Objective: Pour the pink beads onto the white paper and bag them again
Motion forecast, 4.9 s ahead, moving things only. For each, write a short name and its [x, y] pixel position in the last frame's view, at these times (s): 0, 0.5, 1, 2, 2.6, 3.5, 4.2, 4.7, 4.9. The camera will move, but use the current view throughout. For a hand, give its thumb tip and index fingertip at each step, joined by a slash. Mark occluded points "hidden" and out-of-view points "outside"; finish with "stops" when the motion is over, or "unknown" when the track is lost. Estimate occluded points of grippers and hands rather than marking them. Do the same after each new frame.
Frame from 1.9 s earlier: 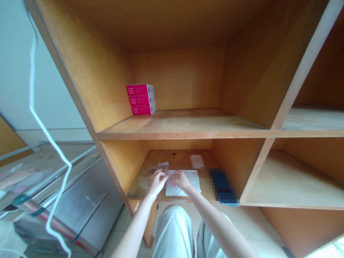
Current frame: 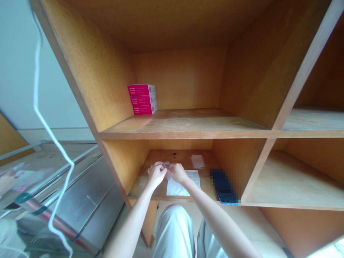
small clear zip bag: [167, 172] [168, 169] [171, 166] [174, 162] [165, 168] [167, 169] [170, 171] [176, 173] [176, 172]
left hand: [164, 169]/[165, 174] [165, 167]/[165, 171] [170, 162]/[171, 163] [166, 169]/[168, 174] [173, 172]/[173, 160] [171, 172]/[170, 164] [172, 176]/[171, 168] [180, 177]/[177, 170] [182, 178]/[180, 171]
right hand: [168, 171]/[168, 174] [172, 166]/[173, 168] [174, 165]/[171, 169] [175, 161]/[176, 164] [172, 169]/[172, 171] [179, 167]/[177, 168] [195, 165]/[187, 163] [191, 166]/[183, 165] [189, 166]/[182, 166]

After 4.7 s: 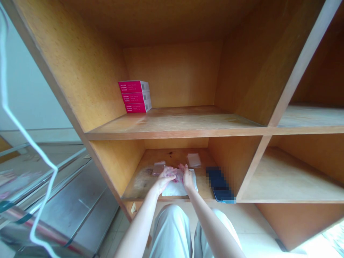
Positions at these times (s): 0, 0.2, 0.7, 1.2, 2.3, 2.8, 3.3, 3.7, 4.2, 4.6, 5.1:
small clear zip bag: [171, 173] [172, 172] [173, 172] [175, 175] [166, 174] [165, 172] [168, 170] [171, 188] [172, 189] [173, 191] [174, 193]
left hand: [175, 178]/[172, 170] [178, 178]/[175, 171] [179, 178]/[177, 170] [174, 178]/[172, 169] [166, 178]/[163, 168] [166, 179]/[164, 168] [165, 177]/[166, 169] [167, 177]/[167, 176] [168, 177]/[167, 178] [168, 178]/[168, 179] [173, 181]/[173, 181]
right hand: [187, 165]/[179, 164] [185, 166]/[178, 165] [187, 166]/[178, 165] [191, 167]/[182, 165] [176, 169]/[176, 168] [171, 172]/[172, 168] [176, 167]/[174, 164] [173, 176]/[171, 175] [174, 175]/[177, 179] [175, 177]/[177, 182] [174, 179]/[175, 182]

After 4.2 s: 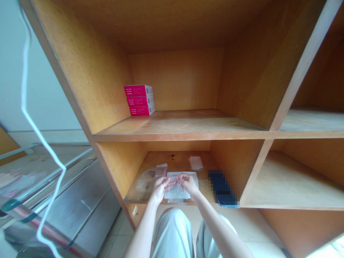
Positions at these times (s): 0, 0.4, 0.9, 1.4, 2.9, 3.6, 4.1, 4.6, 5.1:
small clear zip bag: [175, 191] [175, 193] [176, 195] [176, 195] [174, 181] [175, 181] [190, 156] [195, 161] [196, 162]
left hand: [170, 180]/[169, 180] [171, 180]/[171, 181] [175, 183]/[176, 183] [175, 183]/[176, 184] [169, 176]/[171, 173] [163, 175]/[167, 175] [162, 176]/[164, 174] stops
right hand: [176, 177]/[179, 182] [177, 179]/[180, 185] [177, 181]/[177, 184] [177, 182]/[177, 184] [181, 180]/[179, 172] [182, 178]/[179, 185] [190, 157]/[192, 154] [194, 162]/[195, 159] [195, 160]/[195, 155]

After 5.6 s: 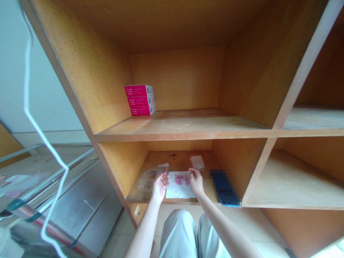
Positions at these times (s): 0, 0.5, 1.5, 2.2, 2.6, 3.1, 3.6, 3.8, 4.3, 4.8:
small clear zip bag: [162, 168] [163, 169] [163, 167] [164, 161] [170, 166] [170, 171] [169, 174] [167, 177] [170, 175] [170, 169]
left hand: [164, 176]/[165, 175] [167, 174]/[165, 170] [164, 168]/[164, 168] [156, 159]/[157, 159] [161, 164]/[162, 164] [163, 167]/[163, 166] [163, 171]/[159, 170] [164, 177]/[161, 173] [172, 173]/[171, 174] [170, 167]/[171, 167]
right hand: [192, 174]/[190, 170] [192, 175]/[189, 171] [193, 175]/[189, 172] [193, 175]/[189, 172] [192, 173]/[189, 170] [181, 170]/[179, 169] [176, 169]/[176, 172] [173, 173]/[174, 176] [172, 171]/[171, 175] [172, 167]/[172, 169]

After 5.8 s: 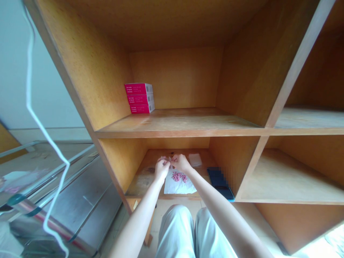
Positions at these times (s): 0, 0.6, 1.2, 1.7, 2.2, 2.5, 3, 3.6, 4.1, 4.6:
left hand: [169, 163]/[169, 166] [169, 164]/[170, 164] [165, 166]/[165, 162] [164, 167]/[163, 162] [169, 174]/[170, 169] [172, 175]/[170, 162] [170, 174]/[167, 161] stops
right hand: [172, 163]/[172, 167] [175, 163]/[172, 166] [173, 163]/[171, 162] [175, 169]/[169, 167] [172, 166]/[170, 165] [171, 169]/[169, 170] [171, 171]/[169, 171] [174, 168]/[172, 169] [191, 163]/[185, 162] [189, 165]/[183, 165]

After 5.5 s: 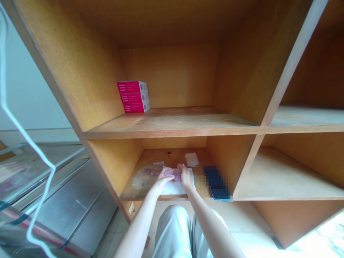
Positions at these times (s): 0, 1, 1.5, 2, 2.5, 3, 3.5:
left hand: [174, 178]/[171, 170] [177, 178]/[176, 170] [176, 177]/[177, 171] [176, 176]/[177, 170] [176, 174]/[178, 169] [177, 173]/[178, 169] [172, 170]/[171, 166]

